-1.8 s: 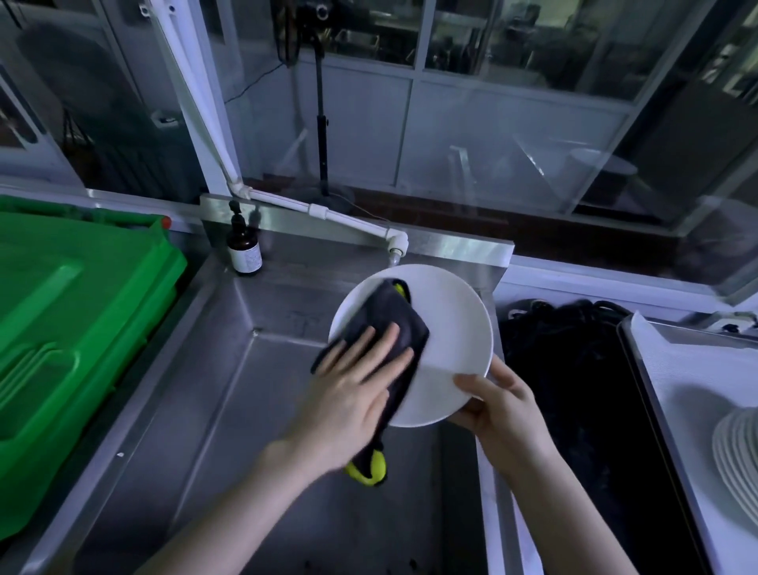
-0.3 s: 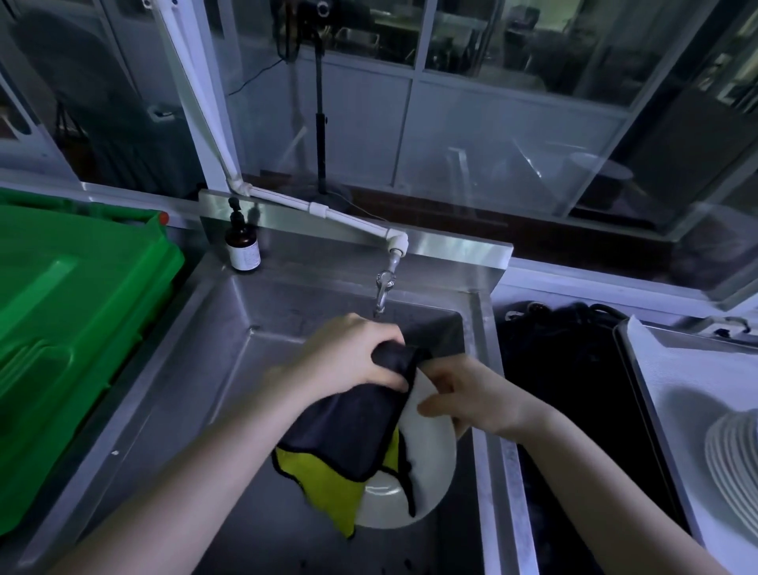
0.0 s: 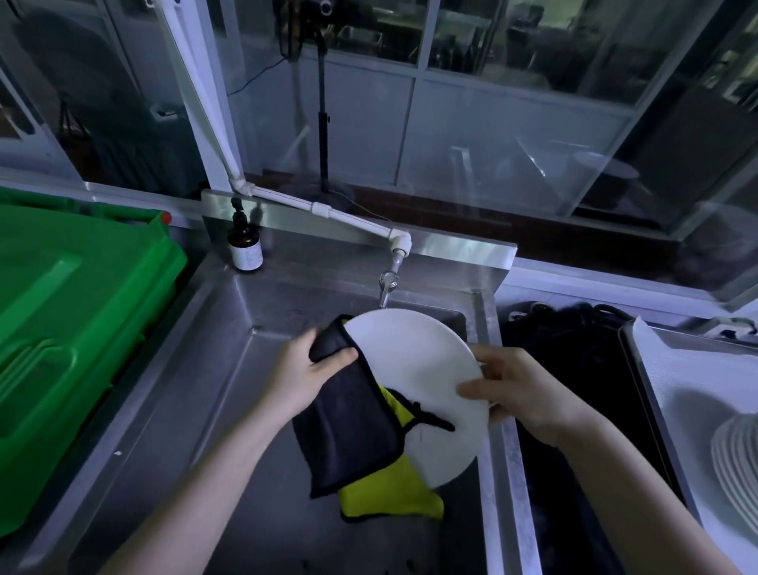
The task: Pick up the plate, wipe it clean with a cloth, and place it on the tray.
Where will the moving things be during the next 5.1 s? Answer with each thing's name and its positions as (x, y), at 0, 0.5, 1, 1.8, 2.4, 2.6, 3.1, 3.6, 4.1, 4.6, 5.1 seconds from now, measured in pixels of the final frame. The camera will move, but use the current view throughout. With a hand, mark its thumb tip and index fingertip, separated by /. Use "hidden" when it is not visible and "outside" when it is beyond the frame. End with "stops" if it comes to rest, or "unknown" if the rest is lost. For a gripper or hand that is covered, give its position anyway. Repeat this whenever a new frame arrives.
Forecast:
white round plate: (409, 397) (400, 395) (404, 375) (411, 395) (411, 404) (414, 401) (411, 396) (405, 372) (402, 381) (394, 342) (408, 389)
dark grey and yellow cloth: (355, 424) (339, 418) (348, 403) (337, 404) (342, 403) (349, 406) (338, 403) (344, 394) (345, 406) (372, 401) (344, 400)
left hand: (355, 352)/(341, 345) (348, 343)/(339, 330) (353, 337)/(338, 339) (372, 334)/(348, 327) (383, 346)/(350, 344) (369, 342)/(353, 339) (371, 337)/(351, 338) (357, 321)/(338, 331) (353, 335)/(339, 331) (333, 333)/(326, 342) (359, 330)/(346, 327)
right hand: (460, 391)/(437, 355) (449, 378)/(426, 347) (443, 332)/(444, 322) (434, 318)/(445, 344) (405, 337)/(428, 354) (423, 324)/(455, 353) (430, 317)/(453, 352) (435, 310)/(437, 318) (438, 317)/(469, 355) (462, 328)/(445, 366) (422, 316)/(455, 352)

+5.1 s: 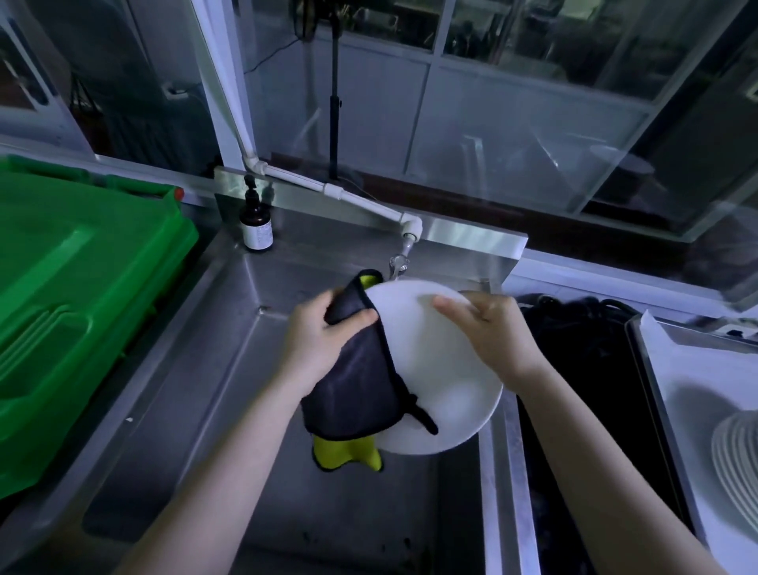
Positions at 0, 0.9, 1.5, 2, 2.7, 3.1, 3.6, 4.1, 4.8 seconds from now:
white round plate: (418, 366) (404, 337) (407, 395) (376, 317) (385, 321) (414, 323) (392, 324) (395, 332) (434, 282)
dark grey and yellow cloth: (354, 375) (355, 385) (334, 385) (349, 372) (330, 372) (287, 317) (367, 296) (372, 278) (423, 348)
left hand: (371, 307)/(359, 304) (342, 305)/(335, 303) (376, 328)/(361, 327) (316, 305)/(311, 312) (312, 297)/(319, 301) (261, 271)/(266, 269) (410, 309)/(424, 271) (388, 288)/(398, 250) (418, 342)/(428, 303)
right hand: (435, 295)/(466, 331) (455, 281)/(459, 317) (394, 318)/(440, 336) (438, 327)/(446, 299) (431, 352)/(405, 332) (431, 348)/(432, 349) (405, 337)/(406, 338) (418, 340)/(409, 336) (472, 298)/(456, 284)

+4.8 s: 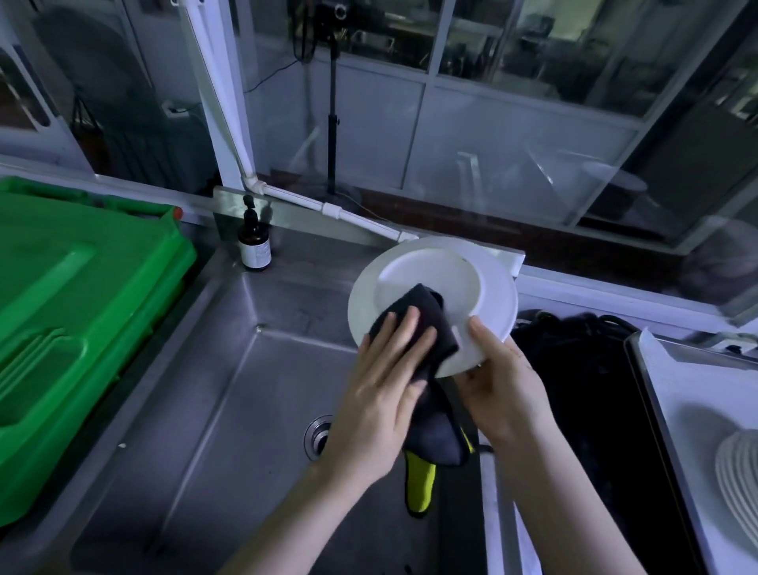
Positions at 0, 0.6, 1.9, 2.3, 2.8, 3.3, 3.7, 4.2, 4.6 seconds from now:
white round plate: (432, 306) (415, 337) (420, 331) (412, 355) (429, 312) (449, 324) (454, 357) (434, 377) (491, 368)
dark grey and yellow cloth: (423, 373) (358, 362) (374, 366) (380, 382) (377, 361) (385, 403) (370, 421) (368, 454) (368, 454)
left hand: (418, 368)/(427, 328) (394, 325)/(405, 288) (406, 360)/(419, 323) (423, 312)/(437, 277) (390, 363)/(391, 321) (389, 361)/(394, 320) (386, 392)/(393, 376) (389, 338)/(384, 341) (428, 363)/(420, 334)
right hand: (471, 322)/(454, 308) (445, 346)/(431, 338) (461, 341)/(446, 326) (445, 363)/(430, 355) (464, 326)/(456, 311) (481, 337)/(468, 324) (471, 375)/(467, 372) (456, 435)/(434, 398) (550, 428)/(563, 375)

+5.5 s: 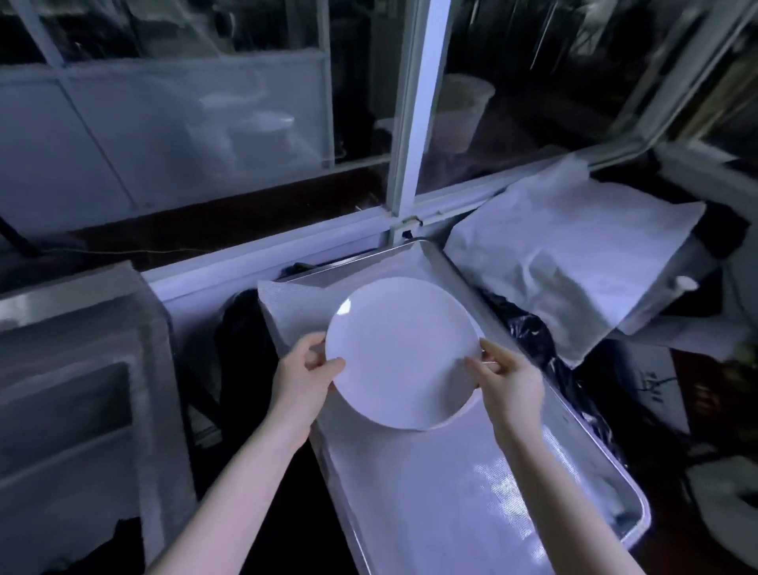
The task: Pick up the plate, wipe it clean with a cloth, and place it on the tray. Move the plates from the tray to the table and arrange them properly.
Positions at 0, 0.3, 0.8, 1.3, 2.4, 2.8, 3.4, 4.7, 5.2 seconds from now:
white round plate: (403, 352) (428, 349) (433, 353) (428, 351) (430, 350) (432, 343) (450, 377) hidden hidden
stack of white plates: (412, 370) (412, 370) (412, 370) (425, 359) (428, 357) (430, 348) (448, 382) hidden hidden
left hand: (340, 363)/(338, 337) (369, 358)/(383, 340) (374, 361)/(375, 325) (407, 347)/(376, 329) (411, 348)/(373, 330) (409, 345)/(372, 327) (423, 378)/(384, 344) unknown
right hand: (469, 365)/(475, 368) (485, 366)/(499, 368) (487, 365)/(488, 362) (462, 347)/(477, 338) (455, 347)/(480, 337) (458, 344)/(477, 320) (481, 378)/(514, 355) unknown

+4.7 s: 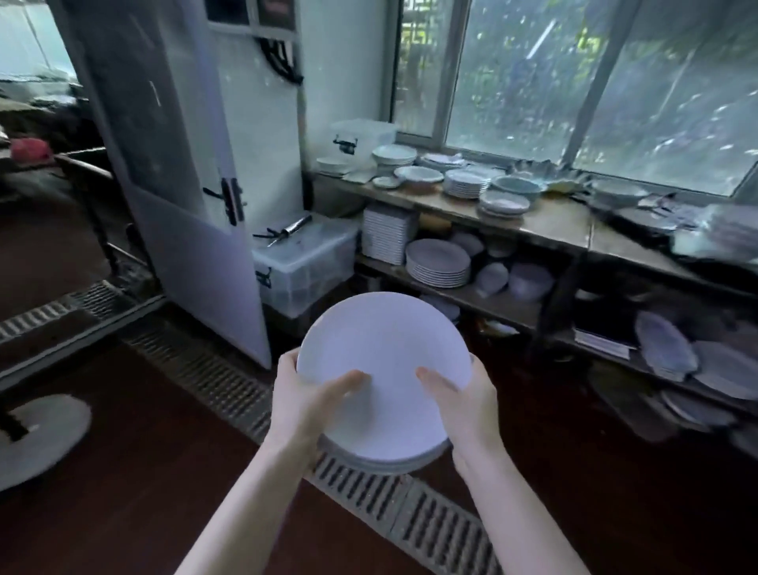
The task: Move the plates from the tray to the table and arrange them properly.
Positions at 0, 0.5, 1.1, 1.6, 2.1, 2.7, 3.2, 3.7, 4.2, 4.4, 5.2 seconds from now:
white round plate: (384, 375) (545, 284) (568, 216) (589, 200) (579, 209) (576, 213) (576, 213) (579, 207) hidden hidden hidden
stack of white plates: (384, 383) (542, 292) (566, 222) (588, 204) (578, 212) (575, 215) (575, 214) (578, 208) hidden hidden hidden
left hand: (366, 371)/(319, 347) (532, 278)/(499, 267) (557, 218)/(536, 210) (578, 203)/(561, 198) (570, 212)/(556, 208) (566, 217)/(558, 210) (567, 216)/(556, 212) (590, 208)/(591, 203) (743, 251)/outside outside (555, 483)/(538, 514)
right hand: (418, 370)/(442, 349) (568, 291)/(586, 287) (584, 223)/(596, 224) (600, 204)/(610, 207) (587, 217)/(598, 218) (584, 220)/(594, 227) (590, 223)/(598, 225) (620, 221)/(624, 224) (735, 273)/outside (742, 308)/outside (447, 404)/(419, 423)

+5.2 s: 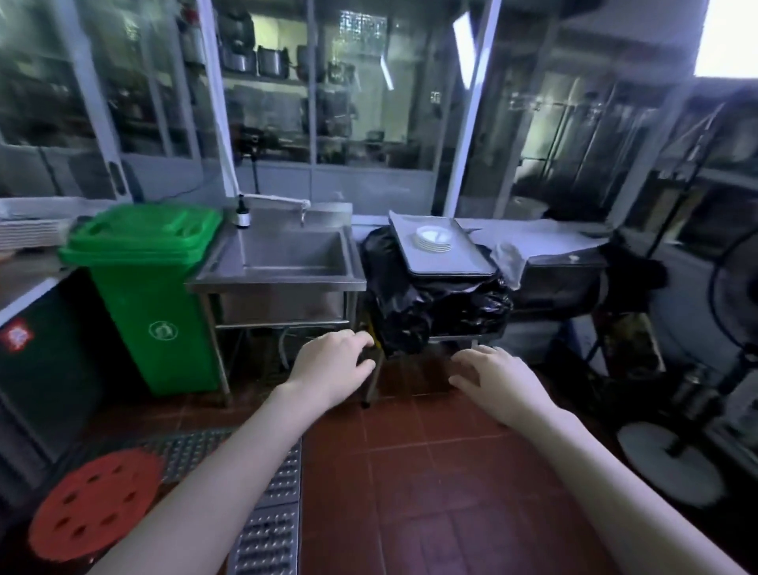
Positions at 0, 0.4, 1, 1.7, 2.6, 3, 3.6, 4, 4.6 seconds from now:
stack of white plates: (432, 238) (432, 238) (432, 238) (432, 238) (433, 242) (436, 240) (460, 234) (523, 258) (600, 514)
left hand: (373, 355)/(375, 341) (423, 270)/(424, 262) (435, 234)/(435, 229) (432, 231)/(428, 226) (430, 237)/(422, 229) (432, 233)/(424, 225) (455, 225)/(448, 217) (518, 247)/(527, 239) (625, 478)/(695, 510)
right hand: (448, 377)/(449, 356) (468, 287)/(469, 276) (459, 241)/(461, 236) (449, 231)/(451, 227) (441, 238)/(447, 233) (443, 236)/(451, 233) (468, 232)/(481, 230) (530, 254)/(550, 260) (593, 510)/(617, 535)

